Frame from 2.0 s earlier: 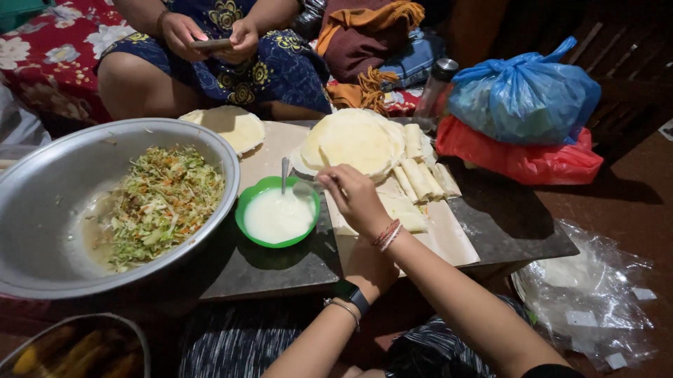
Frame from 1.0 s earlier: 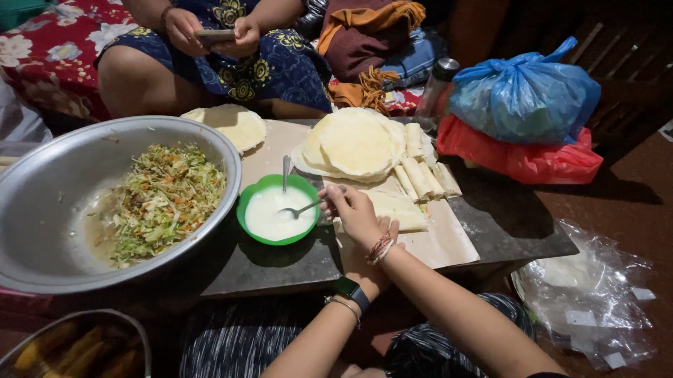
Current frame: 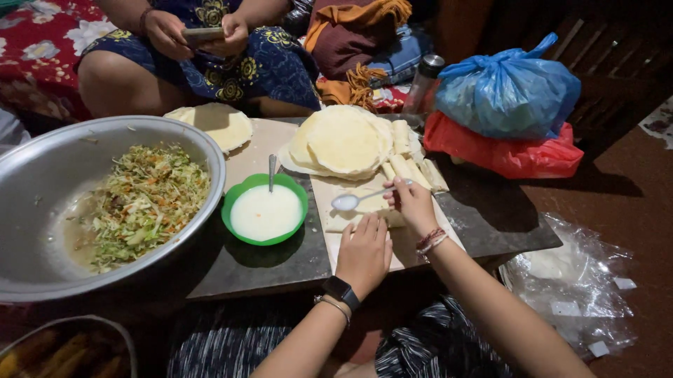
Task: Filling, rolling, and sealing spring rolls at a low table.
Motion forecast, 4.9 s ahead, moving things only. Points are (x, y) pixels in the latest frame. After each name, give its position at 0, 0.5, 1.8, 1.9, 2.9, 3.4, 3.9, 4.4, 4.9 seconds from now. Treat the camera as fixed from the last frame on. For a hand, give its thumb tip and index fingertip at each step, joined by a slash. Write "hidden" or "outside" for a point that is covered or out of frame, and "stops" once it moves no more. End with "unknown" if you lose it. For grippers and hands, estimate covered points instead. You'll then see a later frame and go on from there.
metal spoon: (369, 195) (368, 206) (397, 198) (410, 197) (285, 192) (297, 206) (294, 201) (291, 200) (279, 196)
right hand: (398, 178)/(386, 187) (394, 187)/(384, 196) (428, 184)/(416, 191) (438, 185)/(425, 192) (308, 187)/(299, 182) (310, 188)/(302, 194) (315, 190)/(306, 191) (322, 185)/(311, 190) (296, 192)/(288, 188)

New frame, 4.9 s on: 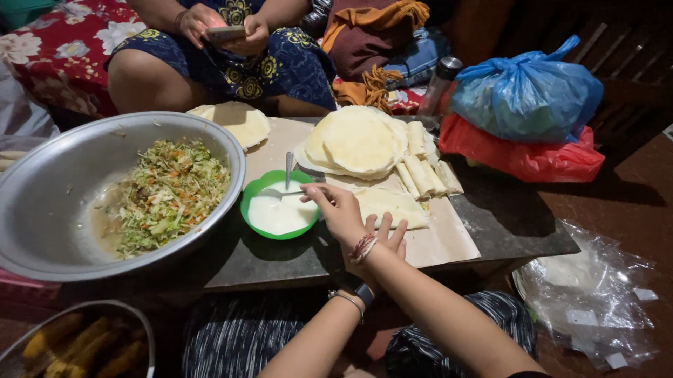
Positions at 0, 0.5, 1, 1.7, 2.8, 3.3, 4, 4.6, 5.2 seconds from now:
metal spoon: (293, 193) (291, 198) (382, 183) (440, 225) (432, 216) (422, 214) (394, 200) (379, 198) (340, 181)
filled spring roll wrapper: (385, 209) (386, 209) (378, 209) (380, 212) (381, 213) (381, 213) (381, 215) (381, 214) (367, 214)
left hand: (401, 243)/(402, 220) (400, 243)/(402, 220) (398, 247)/(399, 223) (398, 245)/(406, 226) (398, 248)/(408, 228) (398, 248)/(408, 227) (400, 250)/(405, 226) (399, 251)/(399, 234) (399, 255)/(392, 232)
right hand: (310, 190)/(303, 186) (322, 185)/(311, 188) (415, 177)/(401, 178) (474, 224)/(460, 224) (461, 216)/(450, 215) (451, 211)/(441, 211) (429, 194)/(418, 196) (401, 193)/(391, 196) (374, 174)/(365, 174)

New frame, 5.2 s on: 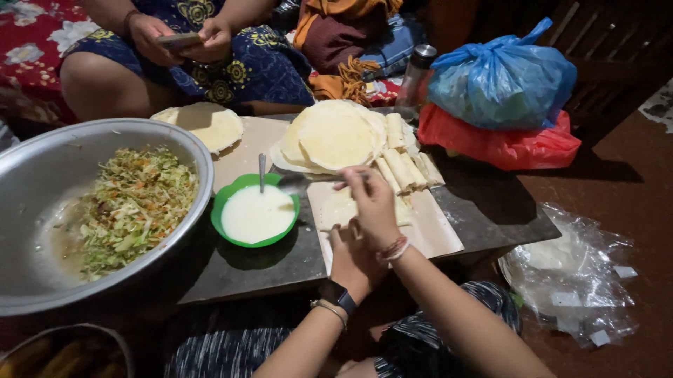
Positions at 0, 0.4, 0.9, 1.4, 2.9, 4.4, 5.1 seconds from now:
metal spoon: (319, 181) (296, 192) (295, 183) (289, 205) (384, 196) (406, 196) (437, 215)
filled spring roll wrapper: (350, 211) (372, 207) (378, 208) (369, 207) (363, 210) stops
left hand: (384, 251)/(376, 228) (386, 242)/(389, 222) stops
right hand: (353, 171)/(344, 172) (304, 192)/(300, 188) (321, 171)/(313, 174) (316, 191)/(307, 195) (414, 190)/(403, 193) (431, 189)/(421, 191) (468, 218)/(458, 217)

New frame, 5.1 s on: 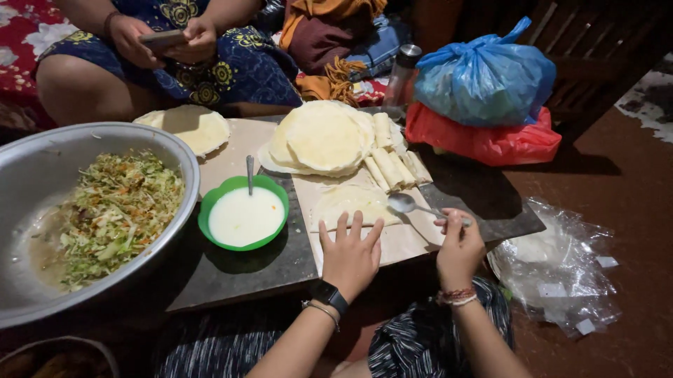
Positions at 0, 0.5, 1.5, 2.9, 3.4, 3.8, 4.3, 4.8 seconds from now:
metal spoon: (426, 211) (427, 217) (377, 196) (265, 215) (285, 203) (287, 205) (283, 204) (261, 226)
right hand: (456, 213)/(446, 213) (453, 218)/(444, 219) (400, 189)/(391, 193) (290, 208)/(283, 210) (310, 201)/(303, 198) (314, 202)/(306, 200) (312, 201)/(303, 200) (283, 217)/(276, 216)

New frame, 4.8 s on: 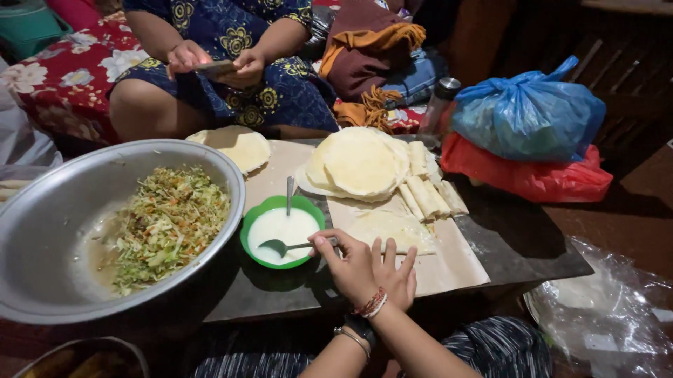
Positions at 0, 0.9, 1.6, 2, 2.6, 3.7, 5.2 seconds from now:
metal spoon: (298, 246) (332, 221) (392, 227) (388, 226) (401, 214) (462, 249) (379, 227)
right hand: (319, 238)/(313, 237) (367, 211)/(355, 216) (426, 213)/(414, 219) (417, 210)/(407, 217) (431, 203)/(420, 210) (500, 243)/(488, 248) (417, 209)/(405, 217)

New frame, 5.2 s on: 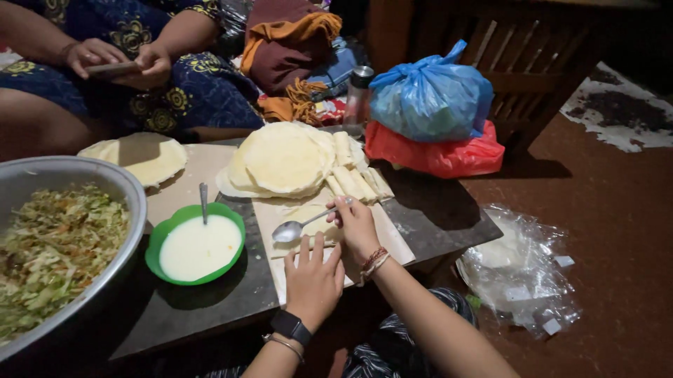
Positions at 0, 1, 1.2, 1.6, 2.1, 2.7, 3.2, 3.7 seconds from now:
metal spoon: (310, 220) (322, 205) (311, 206) (232, 232) (245, 228) stops
filled spring roll wrapper: (308, 231) (312, 231) (306, 231) (320, 226) (308, 227) (325, 228) (324, 228) (331, 224)
left hand: (339, 265)/(337, 245) (340, 264)/(338, 243) (336, 266)/(336, 245) (338, 262)/(341, 238) (334, 263)/(320, 229) (318, 263)/(290, 246) (308, 250)/(272, 242) (325, 257)/(295, 226)
right hand: (341, 198)/(331, 207) (343, 197)/(332, 201) (342, 196)/(330, 200) (245, 207)/(241, 210) (336, 221)/(332, 213) (322, 263)/(306, 250) (318, 262)/(312, 248) (332, 257)/(321, 243)

